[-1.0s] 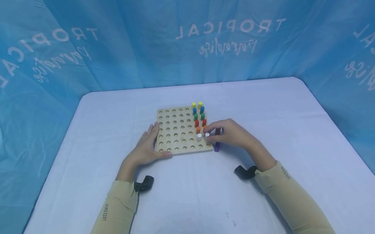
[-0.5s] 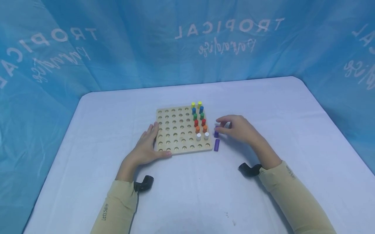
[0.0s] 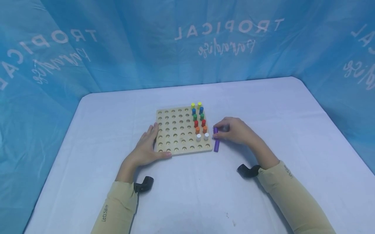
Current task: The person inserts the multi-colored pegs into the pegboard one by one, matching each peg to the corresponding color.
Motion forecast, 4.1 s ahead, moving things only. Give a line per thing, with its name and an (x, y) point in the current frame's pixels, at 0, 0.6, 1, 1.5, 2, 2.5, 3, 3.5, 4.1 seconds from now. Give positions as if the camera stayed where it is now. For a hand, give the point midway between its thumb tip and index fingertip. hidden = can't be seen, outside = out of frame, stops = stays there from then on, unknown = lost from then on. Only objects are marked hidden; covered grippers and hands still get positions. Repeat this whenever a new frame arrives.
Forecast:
purple peg: (216, 133) (215, 125) (213, 124) (208, 128) (201, 139) (200, 143) stops
right hand: (214, 133) (214, 127) (212, 126) (207, 131) (200, 142) (199, 147) (199, 147) (212, 139) (216, 148)

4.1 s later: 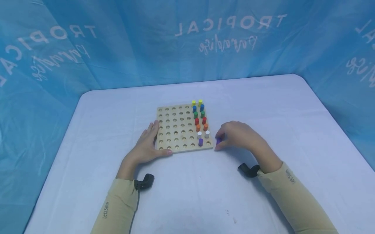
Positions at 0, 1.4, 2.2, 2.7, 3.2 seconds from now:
purple peg: (218, 142) (211, 131) (209, 140) stops
right hand: (217, 146) (211, 134) (209, 143) stops

